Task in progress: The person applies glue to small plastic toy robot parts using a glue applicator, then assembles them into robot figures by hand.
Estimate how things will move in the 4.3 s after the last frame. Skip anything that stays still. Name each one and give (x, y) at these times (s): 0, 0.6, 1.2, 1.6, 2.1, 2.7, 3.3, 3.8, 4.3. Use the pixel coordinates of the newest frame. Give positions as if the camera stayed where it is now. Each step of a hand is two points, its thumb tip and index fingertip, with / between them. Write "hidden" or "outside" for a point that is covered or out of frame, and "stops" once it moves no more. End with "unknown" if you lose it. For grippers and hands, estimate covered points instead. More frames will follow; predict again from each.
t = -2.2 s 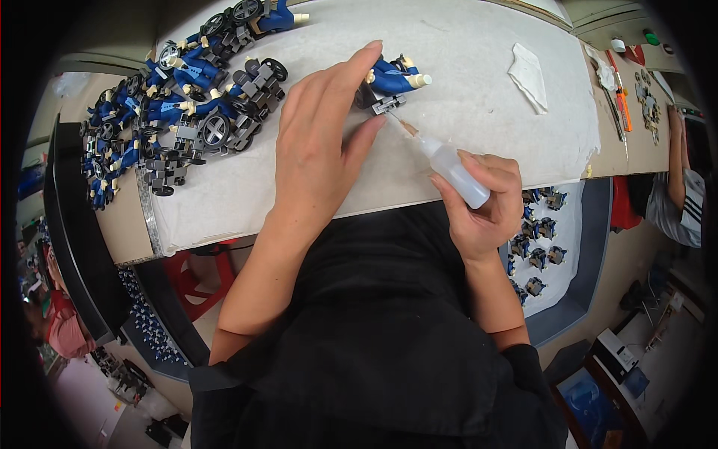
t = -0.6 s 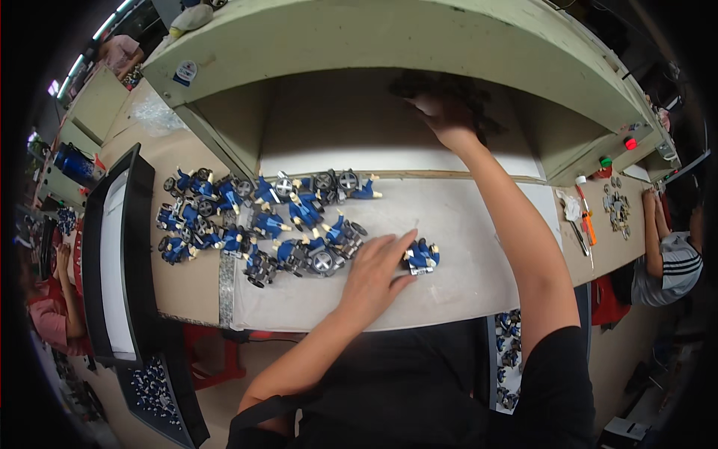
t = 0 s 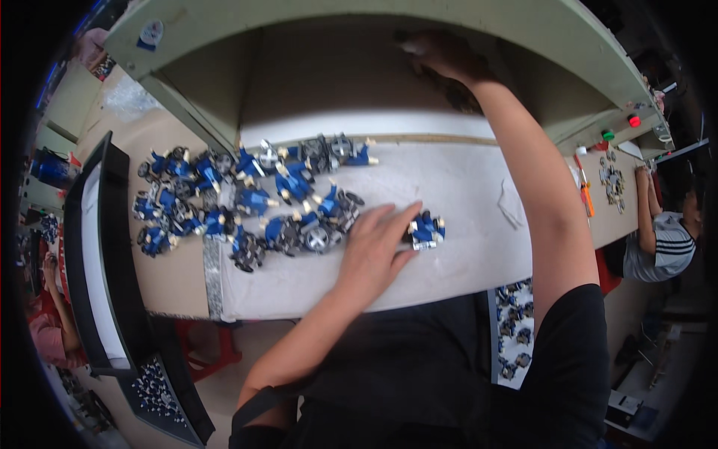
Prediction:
translucent glue bottle with needle tip: (413, 47) (478, 268) (469, 264) (462, 262) (459, 253) (434, 235) (473, 302) (469, 304) (467, 299)
blue toy figure in wheelchair: (425, 231) (423, 222) (426, 223) (426, 222) (424, 223) (412, 218) (444, 277) (439, 290) (439, 280)
gray and tan plastic backrest piece: hidden (441, 244) (434, 241) (430, 240) (429, 239) (438, 256) (447, 272) (445, 283) (445, 274)
left hand: (412, 254)/(420, 206) (412, 243)/(417, 202) (415, 242)/(421, 204) (414, 241)/(421, 202) (419, 243)/(423, 205) (417, 234)/(412, 208) (447, 280)/(435, 239) (447, 324)/(453, 257) (446, 319)/(442, 243)
right hand: (416, 56)/(413, 48) (455, 250)/(457, 241) unknown

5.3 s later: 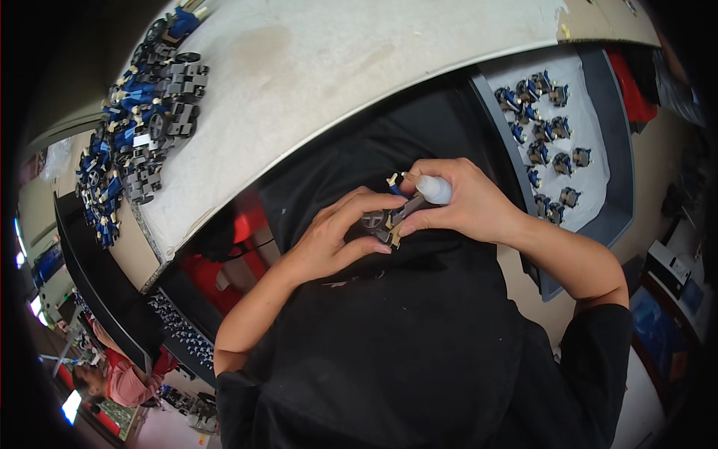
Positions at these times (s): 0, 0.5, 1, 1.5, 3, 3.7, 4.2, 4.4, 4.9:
translucent glue bottle with needle tip: (433, 189) (438, 181) (456, 201) (566, 151) (473, 42) (384, 90) (383, 93) (381, 91) (391, 92)
blue toy figure in wheelchair: (389, 213) (396, 208) (405, 184) (556, 132) hidden hidden hidden hidden hidden
blue toy figure in wheelchair: (179, 25) (179, 25) (179, 25) (179, 25) (280, 63) (275, 60) (271, 57) stops
gray and tan plastic backrest piece: (405, 213) (410, 205) (412, 176) (559, 131) hidden hidden hidden hidden hidden
left hand: (387, 250)/(400, 200) (396, 238)/(400, 191) (395, 217)/(378, 138) (347, 191)/(352, 132) (296, 97)/(237, 40) unknown
right hand: (404, 231)/(411, 199) (406, 221)/(411, 194) (409, 223)/(415, 146) (544, 142)/(574, 125) (446, 59)/(464, 24) (360, 114)/(378, 71) (356, 117)/(373, 75) (355, 113)/(372, 72) (361, 114)/(383, 73)

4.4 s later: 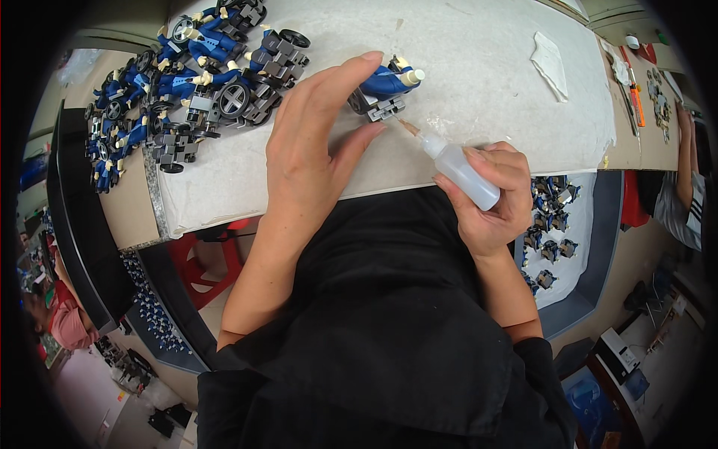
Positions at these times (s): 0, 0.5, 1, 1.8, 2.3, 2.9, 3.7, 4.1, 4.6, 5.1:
translucent glue bottle with needle tip: (463, 174) (471, 179) (462, 179) (530, 173) outside (533, 199) (509, 141) (460, 148) (454, 144) (444, 121)
gray and tan plastic backrest piece: hidden hidden hidden hidden hidden (462, 107) (428, 116) (392, 116) (392, 112) (388, 106)
left hand: (376, 126)/(366, 61) (376, 129)/(364, 63) (373, 127)/(362, 60) (374, 127)/(348, 48) (378, 137)/(369, 57) (448, 180)/(466, 126) (376, 144)/(339, 64) (381, 128)/(360, 41) (381, 121)/(367, 41) (398, 110)/(373, 73)
right hand: (428, 178)/(467, 158) (434, 182)/(477, 164) (428, 185)/(466, 163) (505, 175)/(543, 163) outside (486, 144)/(502, 142) (454, 123)/(456, 106) (418, 118)/(415, 108) (418, 115)/(415, 105) (419, 108)/(411, 99)

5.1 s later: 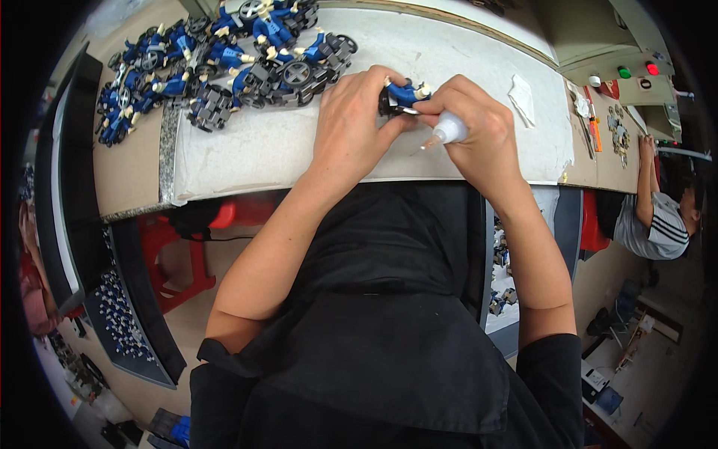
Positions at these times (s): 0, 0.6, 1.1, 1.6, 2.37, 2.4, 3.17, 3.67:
translucent glue bottle with needle tip: (449, 128) (465, 155) (472, 199) (472, 215) (441, 240) (439, 242) (454, 237) (460, 258)
blue toy figure in wheelchair: (402, 98) (426, 106) (448, 160) (444, 179) (402, 257) (401, 258) (408, 243) (423, 229)
gray and tan plastic backrest piece: (409, 112) (414, 92) (441, 149) (451, 173) (413, 255) (411, 257) (417, 240) (425, 224)
left hand: (408, 121)/(397, 88) (422, 100)/(411, 83) (453, 153)/(447, 116) (448, 219)/(430, 110) (392, 285)/(419, 238) (389, 286)/(416, 241) (399, 281)/(415, 218) (413, 267)/(409, 183)
right hand: (430, 118)/(429, 108) (430, 154)/(448, 81) (442, 184)/(469, 124) (428, 213)/(473, 149) (412, 267)/(413, 253) (411, 269)/(411, 255) (416, 260)/(423, 225) (423, 262)/(447, 205)

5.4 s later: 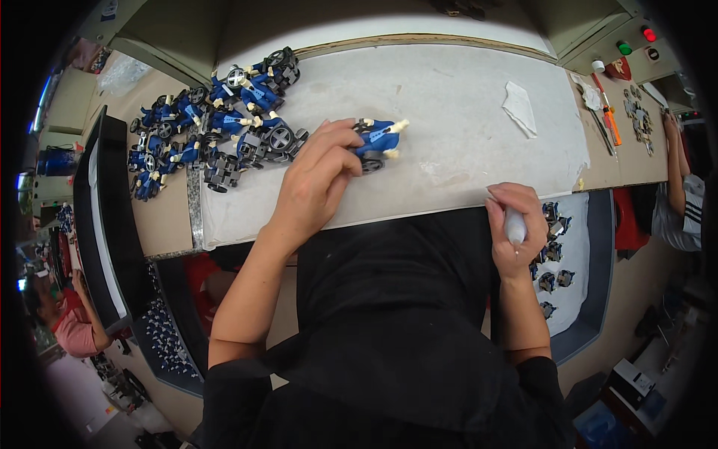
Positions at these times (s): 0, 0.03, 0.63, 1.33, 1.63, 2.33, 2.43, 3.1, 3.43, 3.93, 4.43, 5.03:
translucent glue bottle with needle tip: (515, 224) (510, 223) (507, 166) (483, 193) (453, 188) (453, 188) (454, 188) (459, 193) (458, 193) (459, 190) (511, 122) outside
blue toy figure in wheelchair: (374, 141) (374, 145) (393, 125) (387, 125) (390, 127) (393, 128) (393, 128) (392, 124) (393, 124) (390, 122) (386, 129) (392, 132)
left hand: (347, 171)/(352, 167) (342, 171)/(349, 166) (366, 153)/(370, 119) (390, 155)/(373, 96) (388, 155)/(381, 103) (388, 154)/(387, 107) (389, 155)/(386, 107) (391, 154)/(381, 101) (389, 155)/(380, 102) (388, 152)/(377, 100) (380, 161)/(363, 97) (395, 173)/(373, 98)
right hand: (491, 196)/(498, 191) (486, 197)/(495, 189) (496, 170)/(510, 140) (460, 197)/(493, 181) (426, 195)/(460, 176) (425, 195)/(459, 174) (426, 196)/(460, 175) (432, 198)/(464, 179) (430, 200)/(462, 179) (431, 196)/(464, 176) (492, 128)/(511, 110) outside

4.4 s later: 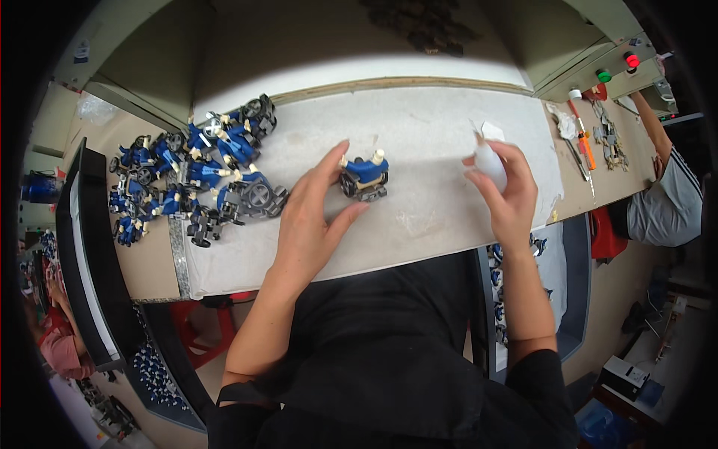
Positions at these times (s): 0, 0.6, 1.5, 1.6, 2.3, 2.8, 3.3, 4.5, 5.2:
translucent glue bottle with needle tip: (489, 165) (380, 2) (434, 212) (428, 215) (422, 214) (419, 213) (406, 220) (439, 281) (434, 292)
blue toy figure in wheelchair: (365, 177) (370, 181) (376, 172) (376, 173) (377, 173) (378, 169) (377, 173) (399, 264) (398, 276)
gray and tan plastic backrest piece: hidden hidden (389, 194) (386, 194) (381, 192) (381, 189) (380, 194) (405, 254) (404, 267)
left hand: (359, 208)/(341, 146) (374, 220)/(351, 148) (369, 198)/(359, 137) (370, 198)/(361, 138) (370, 196)/(365, 143) (369, 193)/(368, 144) (382, 191)/(368, 164) (403, 299)/(408, 220) (399, 312)/(411, 237)
right hand: (470, 172)/(489, 153) (383, 16)/outside (406, 194)/(407, 186) (406, 196)/(403, 190) (403, 194)/(395, 190) (406, 191)/(395, 188) (407, 195)/(389, 192) (403, 289)/(415, 228) (401, 301)/(414, 244)

